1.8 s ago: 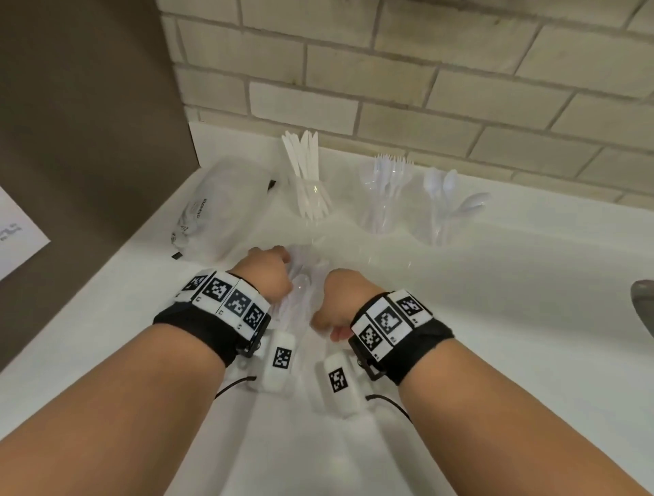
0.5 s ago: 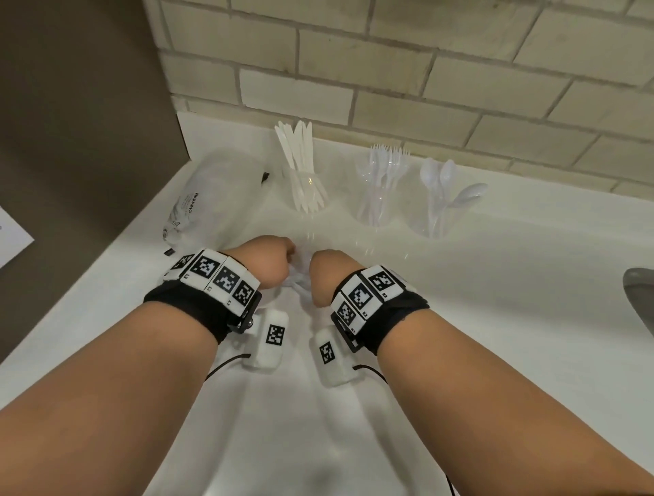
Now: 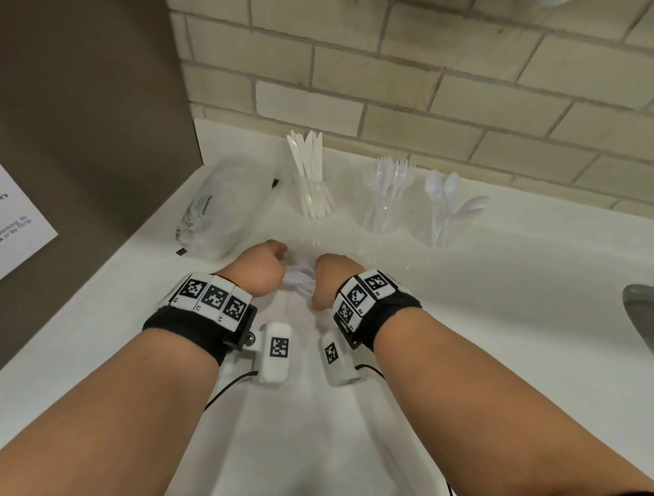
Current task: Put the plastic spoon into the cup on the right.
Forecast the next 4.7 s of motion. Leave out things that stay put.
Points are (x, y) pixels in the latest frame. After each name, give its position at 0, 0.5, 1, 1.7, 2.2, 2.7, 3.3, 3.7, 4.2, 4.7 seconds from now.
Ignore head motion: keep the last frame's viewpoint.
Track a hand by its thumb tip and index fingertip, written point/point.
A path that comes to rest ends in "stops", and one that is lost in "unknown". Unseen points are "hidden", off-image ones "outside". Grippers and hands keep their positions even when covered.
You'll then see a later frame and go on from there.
small bunch of white plastic cutlery: (299, 276) (350, 182) (325, 206) (293, 223) (297, 231) (293, 238) (283, 192) (248, 171) (250, 171) (196, 166)
white plastic knife: hidden hidden hidden hidden hidden hidden hidden hidden (250, 190) (316, 231)
left hand: (276, 268)/(283, 247) (275, 238)/(290, 243) (292, 246)/(327, 264) (272, 137)/(304, 147) (318, 219)/(322, 177) (303, 185)/(319, 180) (306, 194)/(305, 207) (265, 149)/(273, 179) (279, 166)/(275, 187) (210, 151)/(221, 167)
right hand: (321, 298)/(324, 287) (327, 204)/(318, 180) (296, 217)/(304, 191) (258, 260)/(278, 263) (257, 268)/(264, 261) (248, 263)/(261, 262) (259, 274)/(277, 260) (263, 251)/(273, 254) (282, 232)/(290, 236) (327, 247)/(316, 256)

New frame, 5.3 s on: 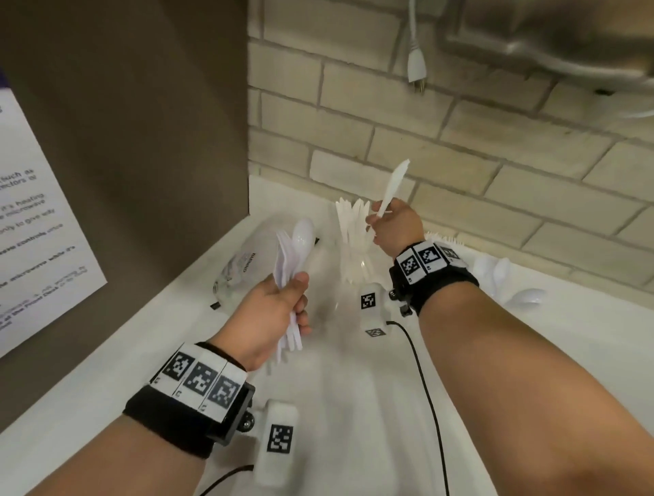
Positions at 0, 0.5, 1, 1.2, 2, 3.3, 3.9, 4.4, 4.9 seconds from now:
small bunch of white plastic cutlery: (290, 281) (313, 286) (335, 297) (337, 298) (330, 297) (356, 300) (363, 301) (355, 293) (355, 287)
few white plastic forks: hidden hidden hidden hidden (378, 284) (391, 265) (396, 264) (460, 229) (491, 214)
left hand: (307, 274)/(304, 286) (341, 275)/(318, 285) (356, 290)/(346, 288) (355, 288)/(352, 284) (342, 290)/(350, 304) (358, 311)/(356, 318) (360, 310)/(349, 321) (349, 307)/(340, 321) (350, 296)/(357, 302)
right hand: (373, 215)/(370, 209) (342, 249)/(351, 248) (353, 258)/(359, 263) (352, 256)/(360, 267) (406, 237)/(403, 236) (384, 266)/(389, 280) (381, 266)/(383, 272) (470, 227)/(460, 226) (480, 206)/(483, 202)

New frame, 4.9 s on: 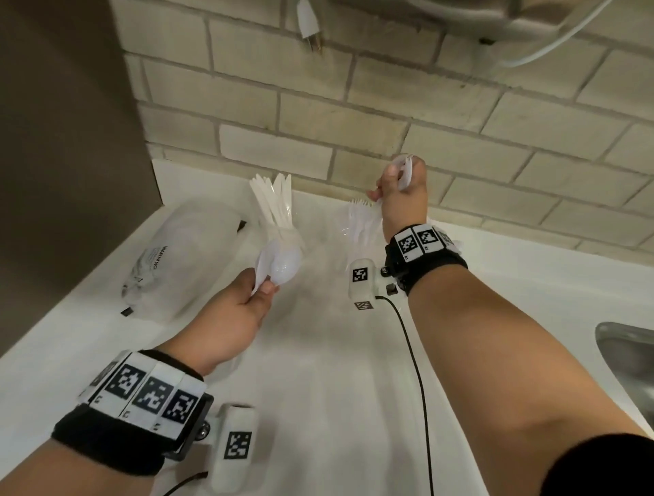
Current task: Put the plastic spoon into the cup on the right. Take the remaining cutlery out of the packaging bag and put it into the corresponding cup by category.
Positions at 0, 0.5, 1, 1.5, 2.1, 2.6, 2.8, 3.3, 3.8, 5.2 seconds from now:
translucent zip packaging bag: (182, 259) (182, 259) (182, 259) (182, 259) (184, 245) (219, 277) (263, 329) (249, 360) (269, 346) (300, 333)
small bunch of white plastic cutlery: (274, 266) (285, 275) (331, 294) (392, 244) hidden hidden hidden hidden hidden hidden
few white plastic forks: (402, 174) (359, 233) hidden hidden hidden hidden hidden hidden hidden hidden
large bunch of white plastic cutlery: hidden hidden hidden hidden hidden hidden hidden (252, 376) (263, 356) (293, 366)
left hand: (269, 277)/(279, 282) (293, 272)/(300, 292) (353, 328)/(339, 317) (341, 316)/(329, 284) (198, 305)/(200, 276) (219, 356)/(231, 343) (242, 378)/(257, 362) (212, 342)/(231, 325) (186, 323)/(221, 294) (262, 299)/(265, 296)
right hand: (391, 167)/(394, 163) (368, 181)/(371, 178) (329, 265)/(324, 267) (416, 205)/(403, 205) (424, 236)/(429, 229) (327, 265)/(329, 238) (285, 361)/(271, 282) (288, 329)/(298, 321) (332, 309)/(334, 310) (354, 283)/(387, 258)

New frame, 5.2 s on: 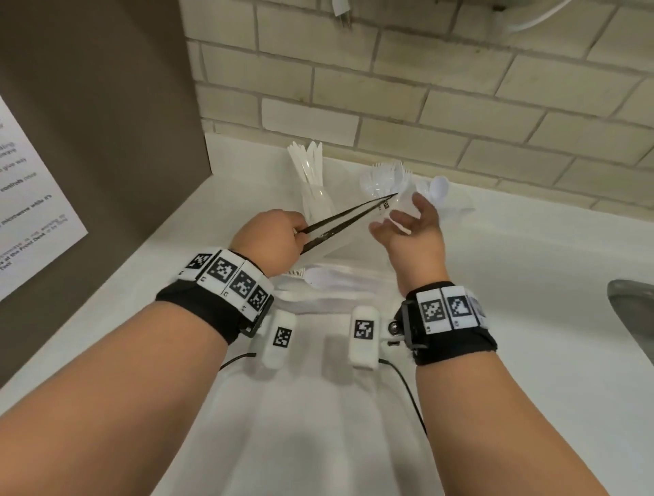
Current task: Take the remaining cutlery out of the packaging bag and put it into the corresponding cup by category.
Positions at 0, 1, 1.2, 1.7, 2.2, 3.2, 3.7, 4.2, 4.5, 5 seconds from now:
translucent zip packaging bag: (332, 261) (316, 275) (315, 279) (317, 307) (305, 306) (306, 296) (311, 304) (303, 304) (300, 296) (294, 292)
large bunch of white plastic cutlery: (327, 286) (320, 325) (314, 335) (315, 316) (306, 294) (308, 285) (312, 290) (303, 292) (295, 285) (288, 288)
left hand: (303, 232)/(304, 232) (282, 223)/(296, 219) (295, 250)/(295, 258) (297, 261)/(319, 245) (288, 267)/(294, 259) (288, 266)/(282, 279) (285, 282)/(294, 258) (293, 309)/(282, 274) (303, 311)/(288, 263) (263, 293)/(262, 251)
right hand: (376, 217)/(404, 200) (356, 262)/(354, 254) (349, 242)/(348, 230) (341, 295)/(350, 224) (329, 285)/(302, 268) (319, 304)/(337, 271) (334, 322)/(328, 253) (314, 318)/(332, 288) (301, 306)/(311, 282) (309, 301)/(304, 278)

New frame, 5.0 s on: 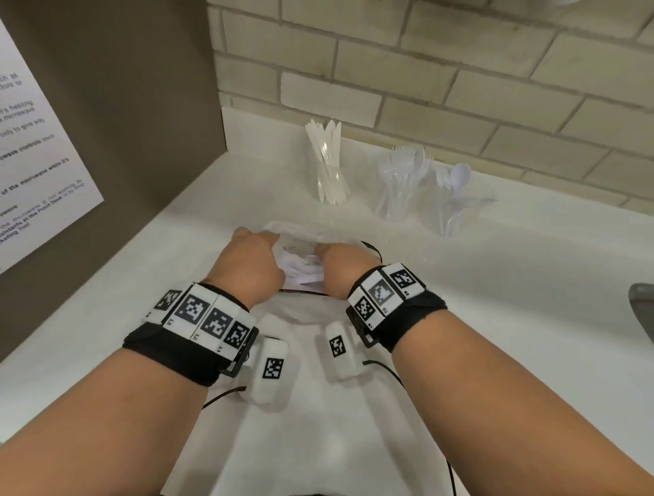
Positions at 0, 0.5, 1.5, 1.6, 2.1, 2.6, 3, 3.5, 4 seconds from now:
translucent zip packaging bag: (307, 271) (301, 268) (301, 265) (302, 264) (304, 268) (303, 269) (303, 268) (291, 289) (283, 277)
large bunch of white plastic cutlery: (300, 268) (296, 271) (295, 263) (295, 268) (291, 277) (290, 274) (290, 271) (286, 267) (305, 237)
left hand: (275, 271)/(276, 229) (271, 277)/(268, 226) (273, 301)/(277, 229) (275, 302)/(275, 227) (273, 309)/(283, 225) (267, 307)/(281, 229) (270, 306)/(275, 231) (276, 293)/(264, 249) (260, 285)/(267, 248)
right hand: (320, 283)/(317, 259) (315, 284)/(318, 270) (301, 269)/(313, 249) (302, 290)/(308, 263) (315, 292)/(306, 289) (312, 292)/(300, 273) (296, 297)/(305, 281) (294, 293)/(304, 282) (294, 267)/(302, 255)

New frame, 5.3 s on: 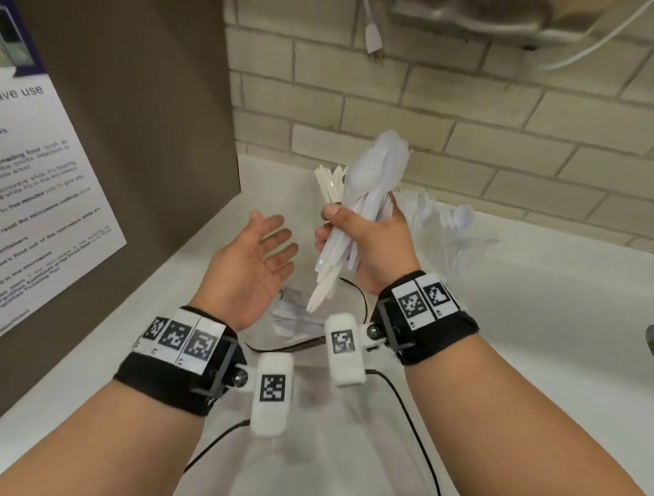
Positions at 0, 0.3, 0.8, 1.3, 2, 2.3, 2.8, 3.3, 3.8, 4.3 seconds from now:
large bunch of white plastic cutlery: (357, 213) (342, 185) (320, 220) (295, 281) (319, 270) (315, 277) (307, 269) (299, 241) (277, 249) (293, 250)
left hand: (260, 212)/(286, 214) (288, 239)/(332, 257) (299, 240)/(334, 242) (289, 197)/(302, 180) (331, 219)/(336, 199) (340, 250)/(342, 221) (338, 277)/(348, 247) (334, 250)/(336, 252) (314, 242)/(307, 233) (333, 249)/(331, 244)
right hand: (325, 215)/(338, 197) (301, 196)/(324, 168) (281, 237)/(296, 220) (277, 318)/(279, 297) (286, 285)/(287, 276) (287, 299)/(284, 280) (287, 305)/(276, 276) (296, 311)/(288, 302) (293, 230)/(299, 230) (310, 222)/(309, 230)

